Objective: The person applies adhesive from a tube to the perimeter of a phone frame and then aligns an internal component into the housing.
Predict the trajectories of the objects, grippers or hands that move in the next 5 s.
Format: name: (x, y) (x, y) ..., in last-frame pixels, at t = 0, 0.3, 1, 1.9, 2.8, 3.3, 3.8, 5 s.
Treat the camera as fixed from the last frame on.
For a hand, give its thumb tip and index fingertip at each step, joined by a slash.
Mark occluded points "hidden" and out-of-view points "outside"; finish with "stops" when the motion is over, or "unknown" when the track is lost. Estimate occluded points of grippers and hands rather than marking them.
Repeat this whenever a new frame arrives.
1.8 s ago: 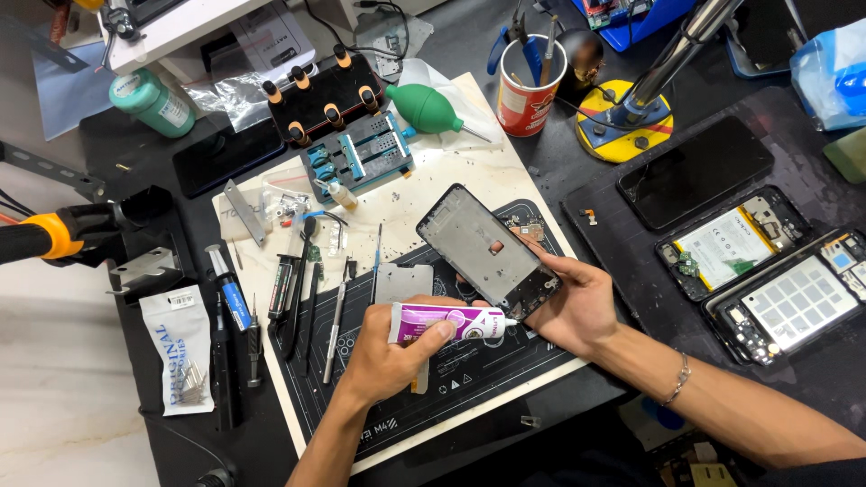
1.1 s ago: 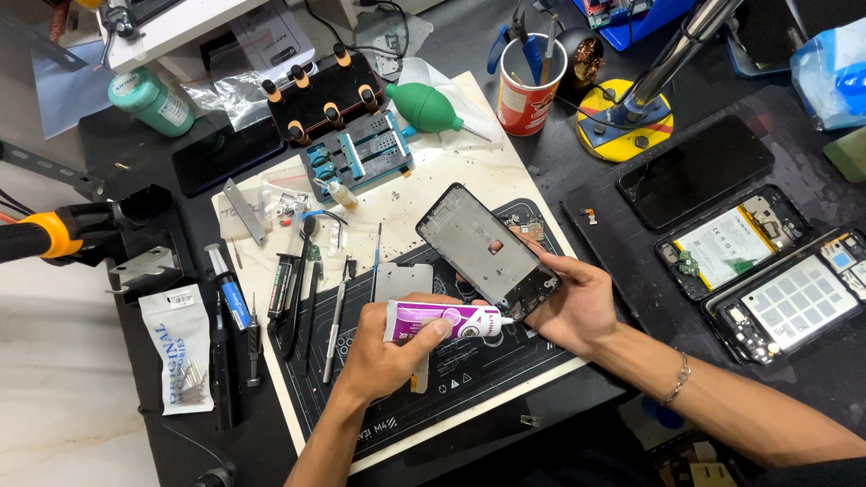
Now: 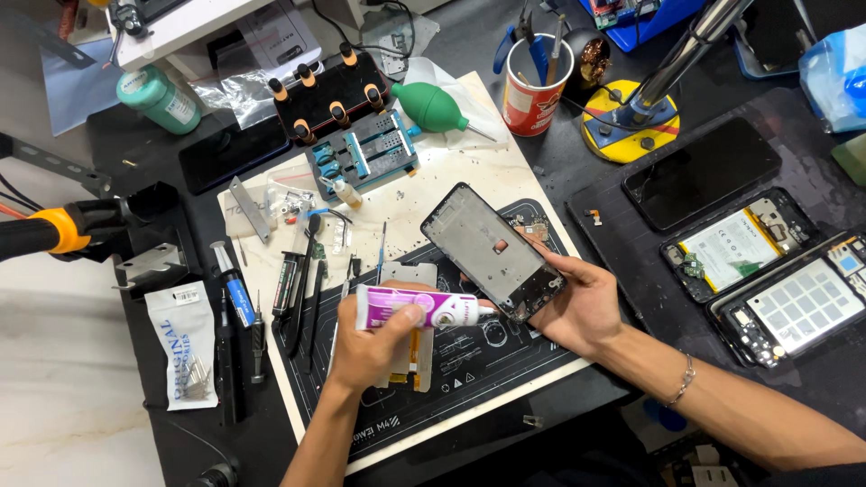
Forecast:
purple and white adhesive tube: (418, 310) (364, 281) (357, 275) (360, 273) (362, 275) (366, 278) (398, 273) (459, 254)
black phone frame with grey metal plate: (492, 252) (492, 255) (488, 257) (484, 260) (469, 268) stops
left hand: (416, 310)/(432, 299) (327, 268)/(368, 267) (313, 263)/(359, 262) (316, 260)/(365, 262) (318, 262)/(366, 265) (324, 262)/(368, 265) (374, 283)/(397, 266) (357, 277)/(350, 265)
right hand: (550, 250)/(504, 234) (547, 251)/(501, 233) (536, 248)/(492, 236) (570, 216)/(509, 243) (555, 216)/(512, 254) (529, 252)/(515, 246) (436, 298)/(427, 269) (445, 285)/(430, 246)

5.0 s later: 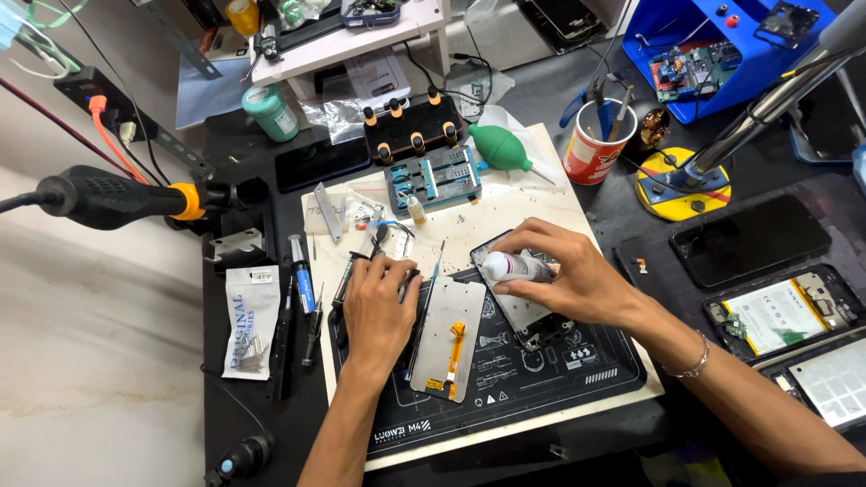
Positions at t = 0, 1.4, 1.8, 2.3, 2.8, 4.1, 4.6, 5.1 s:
left hand: (417, 280)/(412, 268) (451, 295)/(451, 282) stops

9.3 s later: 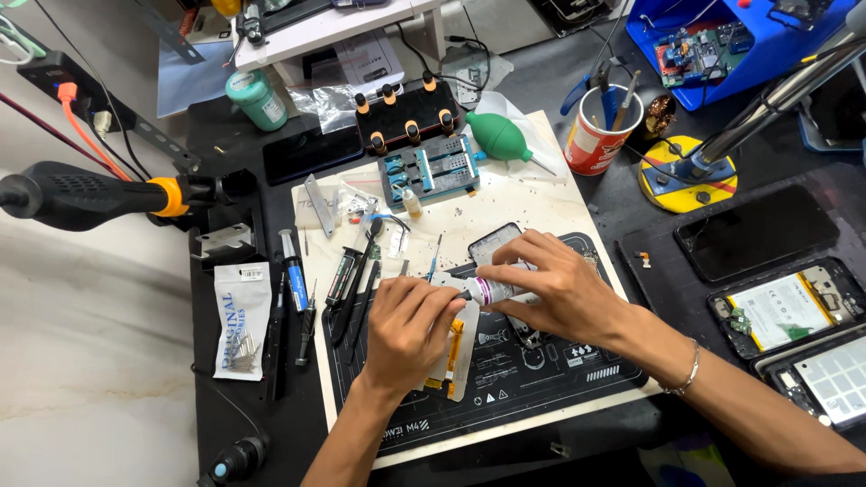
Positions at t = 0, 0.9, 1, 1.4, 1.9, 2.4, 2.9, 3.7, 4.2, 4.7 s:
purple and white adhesive tube: (503, 287) (501, 287) (502, 287) (500, 287) (498, 287) (492, 286) (491, 281) (490, 289) (469, 268) (469, 268)
small black tube cap: (463, 295) (460, 294) (461, 294) (458, 294) (454, 292) (454, 294) (446, 295) (432, 296) hidden hidden
left hand: (464, 302)/(454, 295) (464, 303)/(460, 289) (469, 309)/(459, 290) (467, 306)/(456, 289) (463, 303)/(454, 288) (464, 299)/(452, 288) (447, 293)/(437, 292) (447, 302)/(436, 300) (404, 270)/(411, 290) (412, 278)/(407, 298)
right hand: (494, 309)/(479, 271) (494, 305)/(476, 272) (494, 305)/(476, 272) (493, 307)/(475, 272) (490, 307)/(474, 273) (488, 312)/(466, 271) (508, 299)/(493, 263) (503, 287)/(486, 284) (493, 291)/(476, 235) (493, 284)/(476, 235)

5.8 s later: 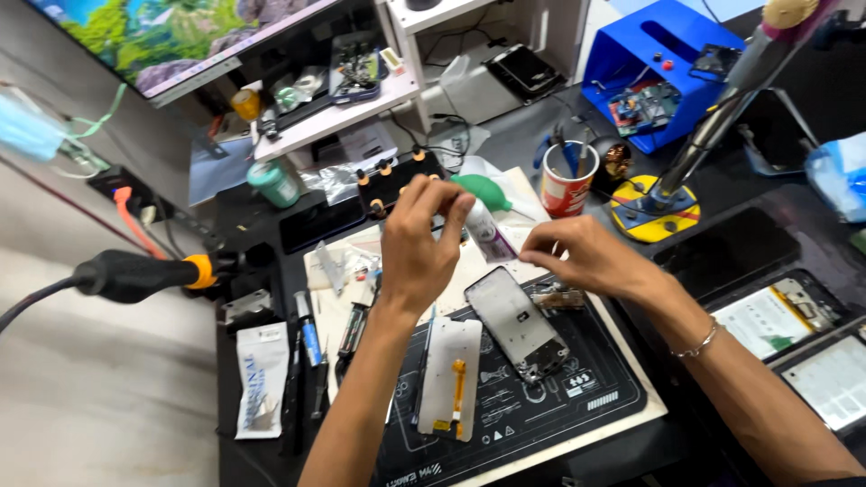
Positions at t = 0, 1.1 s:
purple and white adhesive tube: (486, 231) (554, 138)
left hand: (471, 198)/(463, 198) (554, 122)/(546, 114)
right hand: (523, 262)/(523, 252) (561, 243)/(565, 225)

